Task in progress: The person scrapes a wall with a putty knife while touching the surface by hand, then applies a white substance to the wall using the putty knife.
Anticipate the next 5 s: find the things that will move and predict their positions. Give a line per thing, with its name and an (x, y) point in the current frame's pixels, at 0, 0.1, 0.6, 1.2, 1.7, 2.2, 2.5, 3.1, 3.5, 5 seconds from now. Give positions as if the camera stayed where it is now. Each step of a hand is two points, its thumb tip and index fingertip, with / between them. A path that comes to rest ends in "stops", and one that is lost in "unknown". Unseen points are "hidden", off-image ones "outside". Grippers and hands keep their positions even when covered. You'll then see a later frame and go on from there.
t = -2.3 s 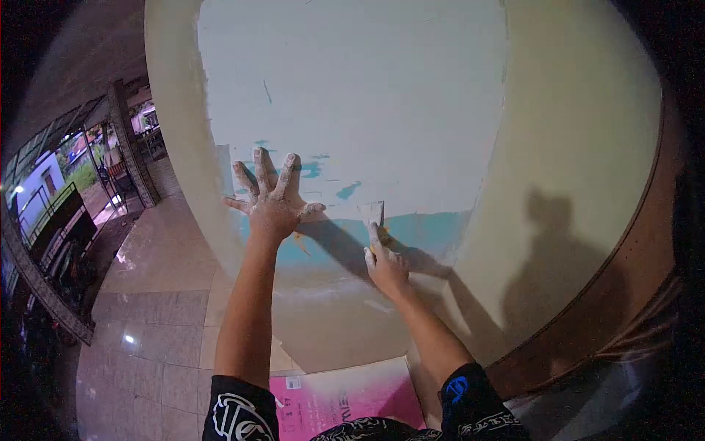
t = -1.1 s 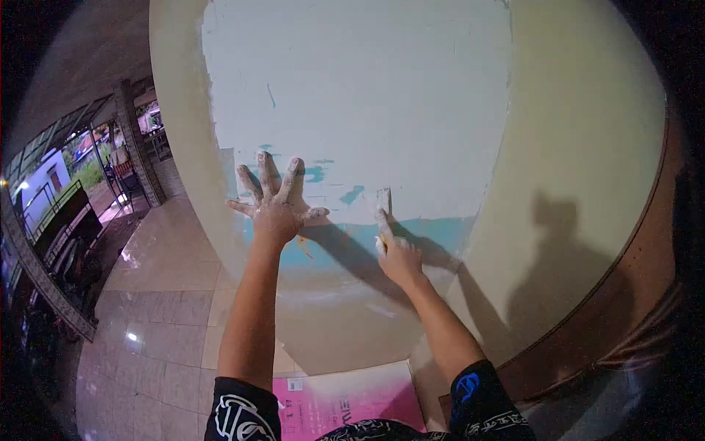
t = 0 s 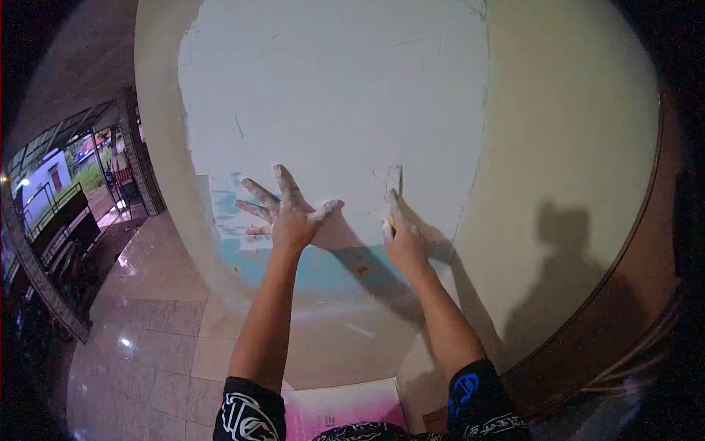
putty knife with yellow handle: (391, 193) (391, 231) (404, 217) (437, 189) (444, 202) (443, 230) (461, 188) (441, 252) (440, 247) (390, 242)
right hand: (386, 225)/(392, 193) (385, 256)/(390, 226) (399, 245)/(405, 216) (428, 217)/(436, 188) (435, 228)/(444, 204) (433, 251)/(446, 227) (449, 220)/(462, 195) (435, 263)/(447, 241) (431, 269)/(442, 244) (382, 266)/(392, 239)

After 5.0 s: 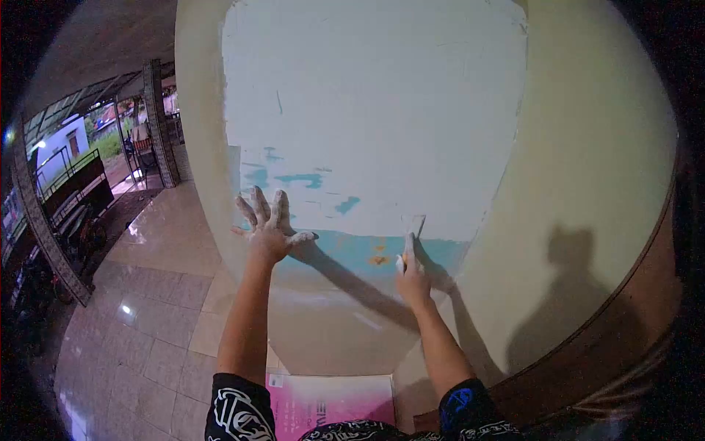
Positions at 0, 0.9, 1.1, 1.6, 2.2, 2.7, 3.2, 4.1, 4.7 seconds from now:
putty knife with yellow handle: (410, 236) (385, 244) (386, 221) (372, 247) (367, 220) (352, 229) (355, 221) (359, 182) (372, 214)
right hand: (398, 259)/(412, 233) (378, 267)/(390, 240) (373, 253)/(389, 224) (365, 269)/(378, 241) (355, 252)/(368, 219) (343, 262)/(355, 230) (348, 249)/(357, 217) (352, 218)/(363, 181) (366, 238)/(376, 204)

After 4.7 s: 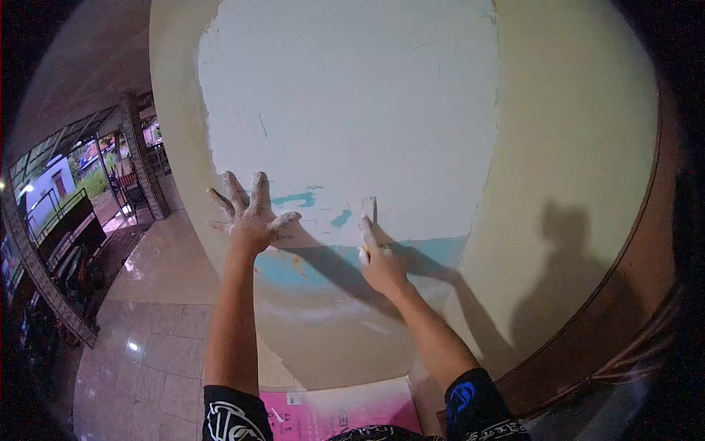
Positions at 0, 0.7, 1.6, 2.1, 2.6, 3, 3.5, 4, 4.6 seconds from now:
putty knife with yellow handle: (365, 222) (388, 179) (407, 205) (418, 223) (445, 188) (461, 183) (471, 179) (461, 222) (434, 231)
left hand: (300, 218)/(259, 176) (298, 216)/(255, 178) (360, 203)/(298, 161) (362, 205)/(297, 162) (380, 203)/(310, 156) (381, 202)/(309, 157) (380, 205)/(311, 157) (372, 232)/(323, 178) (369, 245)/(326, 200)
right hand: (362, 246)/(367, 212) (379, 218)/(390, 182) (402, 233)/(410, 200) (413, 248)/(419, 219) (442, 216)/(447, 191) (456, 210)/(461, 186) (464, 211)/(472, 189) (455, 243)/(462, 219) (429, 257)/(438, 229)

